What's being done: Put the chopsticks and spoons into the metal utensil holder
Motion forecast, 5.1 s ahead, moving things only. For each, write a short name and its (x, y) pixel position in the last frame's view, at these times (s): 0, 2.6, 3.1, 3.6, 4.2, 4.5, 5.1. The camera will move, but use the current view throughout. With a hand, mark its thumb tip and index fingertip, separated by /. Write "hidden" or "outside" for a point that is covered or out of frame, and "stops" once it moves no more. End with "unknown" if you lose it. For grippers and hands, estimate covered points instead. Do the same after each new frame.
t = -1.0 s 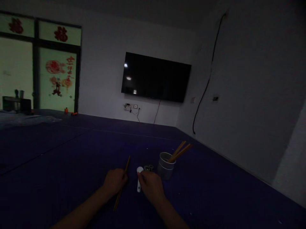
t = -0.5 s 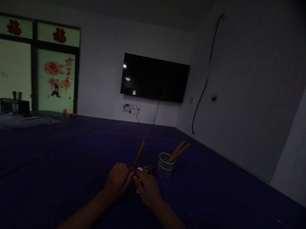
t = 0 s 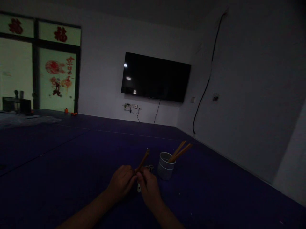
bunch of wooden chopsticks: (139, 169) (172, 164) (190, 156) (181, 154) (178, 155) stops
left hand: (135, 176)/(136, 177) (135, 175)/(131, 181) (135, 176)/(132, 182) stops
right hand: (138, 173)/(132, 173) (161, 162)/(155, 164) (184, 155)/(179, 158) (174, 157)/(175, 161) (176, 156)/(175, 161) (175, 157)/(174, 161) (181, 156)/(183, 156)

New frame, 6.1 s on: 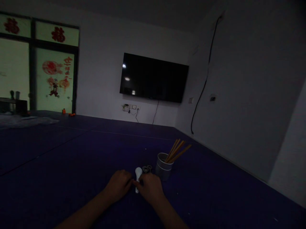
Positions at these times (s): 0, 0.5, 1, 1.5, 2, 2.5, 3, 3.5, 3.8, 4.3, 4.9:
white ceramic spoon: (138, 177) (138, 177) (136, 177) (134, 179) (133, 181) (132, 180) (136, 170) (136, 171) (136, 172) (137, 170) (164, 154)
left hand: (131, 180)/(130, 185) (131, 181)/(130, 185) (130, 179)/(130, 183) (124, 179)/(135, 173) (125, 180)/(135, 176) (126, 177)/(131, 177) (129, 170)/(131, 173) (131, 174)/(133, 174) (128, 175)/(135, 166) (125, 178)/(136, 167) (131, 176)/(135, 166)
right hand: (135, 181)/(139, 185) (136, 184)/(140, 186) (137, 184)/(139, 187) (136, 185)/(135, 186) (136, 185)/(134, 185) (136, 182)/(135, 184) (140, 171)/(138, 170) (140, 170)/(140, 176) (140, 171)/(140, 177) (139, 170)/(136, 171) (169, 158)/(168, 158)

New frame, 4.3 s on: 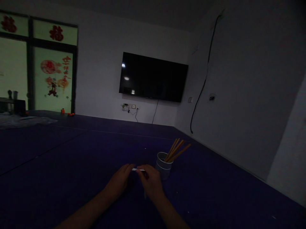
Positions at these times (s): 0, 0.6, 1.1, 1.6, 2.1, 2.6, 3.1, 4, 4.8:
white ceramic spoon: (136, 169) (163, 153) (170, 158) (170, 160) stops
left hand: (125, 177)/(135, 167) (131, 175)/(134, 166) (131, 176)/(134, 168) (132, 177)/(135, 170) (132, 177)/(134, 171) (132, 178)/(134, 174) (133, 179)/(134, 176) (133, 179)/(135, 176) (132, 178)/(134, 178)
right hand: (138, 169)/(135, 170) (168, 157)/(167, 157) (175, 156)/(173, 158) (171, 159)/(169, 159) (171, 160)/(169, 160) (150, 165)/(150, 169) (144, 177)/(146, 179) (146, 178)/(146, 179) (143, 175)/(143, 178)

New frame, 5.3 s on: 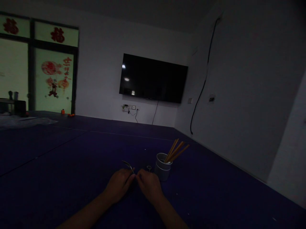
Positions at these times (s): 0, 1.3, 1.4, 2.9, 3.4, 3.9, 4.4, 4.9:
metal spoon: (133, 172) (127, 170) (127, 169) (174, 154) (172, 160) hidden hidden hidden
left hand: (134, 176)/(136, 173) (128, 167)/(127, 178) (127, 165)/(125, 178) (133, 176)/(137, 174) (133, 178)/(137, 175) (134, 179)/(137, 179) (134, 179)/(136, 182) (134, 179)/(136, 183)
right hand: (138, 175)/(137, 179) (136, 176)/(134, 175) (137, 175)/(134, 174) (180, 157)/(179, 157) (178, 156)/(176, 158) (172, 157)/(172, 158) (148, 168)/(148, 173) (153, 178)/(152, 179)

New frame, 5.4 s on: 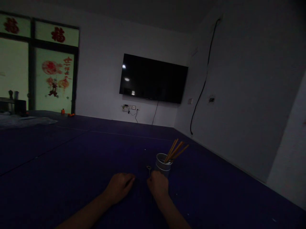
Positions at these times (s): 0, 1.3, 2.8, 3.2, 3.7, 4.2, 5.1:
slim metal spoon: (150, 174) (130, 170) (144, 167) (175, 158) (171, 158) (169, 159) hidden
left hand: (134, 180)/(134, 186) (133, 168)/(133, 177) (133, 169)/(134, 179) (139, 187)/(134, 195) stops
right hand: (153, 178)/(152, 180) (135, 176)/(133, 179) (149, 170)/(145, 168) (182, 161)/(178, 158) (176, 154)/(173, 155) (180, 155)/(171, 157) (169, 156)/(172, 153)

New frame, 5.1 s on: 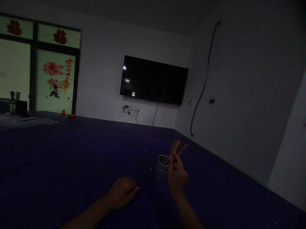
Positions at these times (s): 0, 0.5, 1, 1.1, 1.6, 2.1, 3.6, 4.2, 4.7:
metal utensil holder: (163, 169) (163, 169) (163, 169) (163, 169) (165, 168) hidden (186, 173) stops
left hand: (140, 188)/(135, 196) (136, 189)/(137, 194) (138, 188)/(134, 195) (138, 188)/(133, 196) (139, 189)/(134, 195) (139, 189)/(134, 196) (135, 182)/(134, 187) (134, 184)/(135, 189) (136, 184)/(138, 187)
right hand: (169, 158)/(173, 155) (134, 179)/(136, 188) (148, 169)/(147, 168) (158, 166)/(161, 159) (158, 162)/(179, 161) unknown

